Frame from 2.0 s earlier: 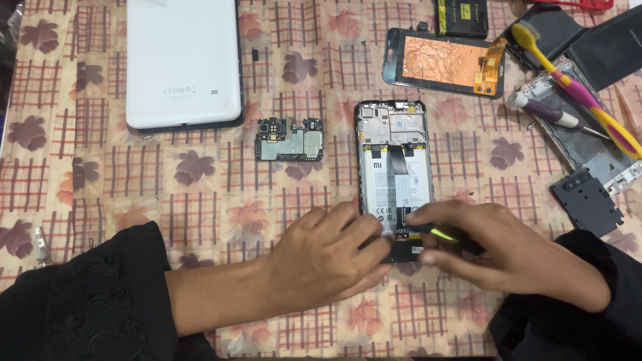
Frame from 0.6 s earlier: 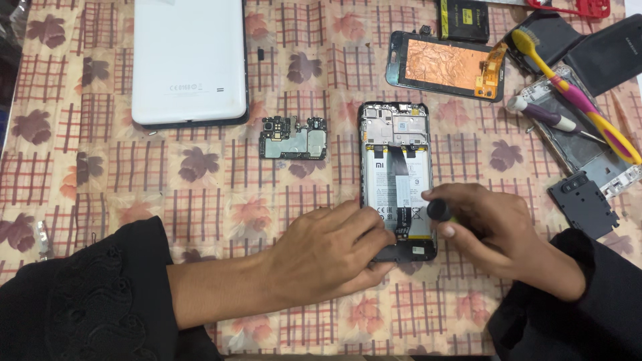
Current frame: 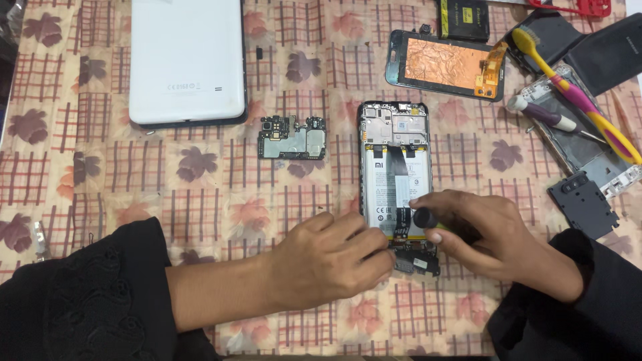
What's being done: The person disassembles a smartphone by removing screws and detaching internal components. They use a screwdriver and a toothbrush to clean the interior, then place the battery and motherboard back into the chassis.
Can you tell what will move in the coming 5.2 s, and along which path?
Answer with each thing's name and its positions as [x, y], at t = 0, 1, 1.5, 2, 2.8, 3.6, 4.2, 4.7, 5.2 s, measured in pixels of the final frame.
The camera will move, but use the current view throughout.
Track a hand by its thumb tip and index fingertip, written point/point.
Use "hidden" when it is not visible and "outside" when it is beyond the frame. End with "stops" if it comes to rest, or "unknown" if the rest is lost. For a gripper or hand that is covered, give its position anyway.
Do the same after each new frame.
green and black screwdriver: [431, 221] [471, 248] [463, 262] [447, 249] [465, 230] [463, 233] [462, 235] [452, 224] [356, 192]
black phone speaker module: [409, 261] [421, 261] [421, 267] [423, 268] [351, 206] [337, 187] [333, 177] [342, 168] [338, 160]
left hand: [380, 263]/[371, 259] [390, 265]/[387, 253] [392, 263]/[384, 259] [391, 260]/[387, 259] [334, 207]/[321, 203] [299, 176]/[313, 166] [323, 187]/[313, 197] [321, 182]/[326, 173] [323, 174]/[326, 169]
right hand: [432, 234]/[419, 203] [466, 257]/[441, 248] [460, 263]/[437, 255] [449, 266]/[437, 242] [455, 249]/[451, 237] [449, 253]/[440, 234] [448, 252]/[440, 236] [430, 229]/[427, 223] [353, 203]/[346, 176]

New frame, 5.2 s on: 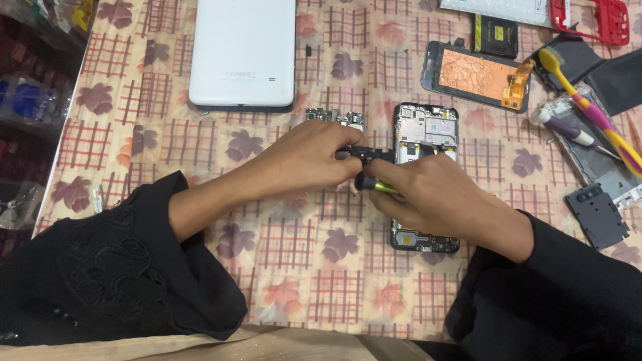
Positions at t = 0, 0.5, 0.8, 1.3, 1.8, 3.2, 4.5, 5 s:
green and black screwdriver: [381, 187] [399, 162] [403, 161] [406, 164] [409, 167] [440, 172] [433, 184] [433, 202]
black phone speaker module: [366, 154] [366, 161] [355, 146] [361, 156] [359, 155] [378, 153] stops
left hand: [352, 166]/[353, 164] [350, 168]/[350, 165] [344, 158]/[350, 146] [353, 156]/[362, 148] [352, 161]/[350, 144] [364, 164]/[361, 156] stops
right hand: [377, 197]/[372, 171] [381, 188]/[387, 159] [394, 168]/[399, 158] [388, 171]/[408, 176] [389, 169]/[408, 170] [422, 197]/[493, 136] [414, 204]/[489, 186] [459, 228]/[416, 193]

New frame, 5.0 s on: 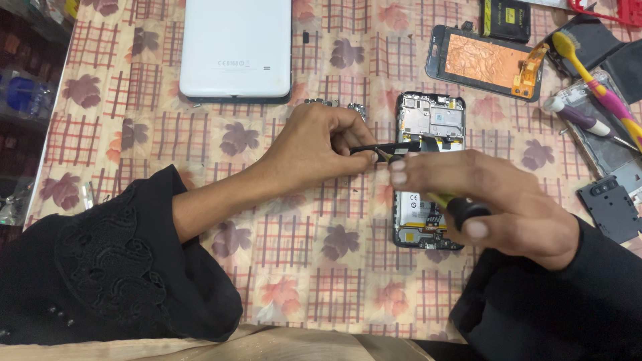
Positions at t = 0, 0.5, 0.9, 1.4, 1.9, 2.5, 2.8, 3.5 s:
green and black screwdriver: [439, 198] [421, 203] [425, 199] [440, 207] [504, 161] [476, 185] [480, 183] [453, 149]
black phone speaker module: [384, 148] [385, 148] [385, 145] [385, 150] [384, 172] [365, 173] [365, 174] [360, 165]
left hand: [369, 161]/[365, 151] [369, 159]/[366, 153] [369, 159]/[363, 149] [369, 162]/[361, 152] [368, 174]/[370, 157] [346, 157]/[350, 154] [346, 165]/[351, 166] [318, 145]/[326, 95]
right hand: [467, 224]/[422, 188] [459, 236]/[413, 190] [455, 240]/[410, 182] [469, 239]/[406, 190] [472, 154]/[495, 140] [468, 212]/[496, 209] [451, 198]/[489, 204] [448, 176]/[442, 136]

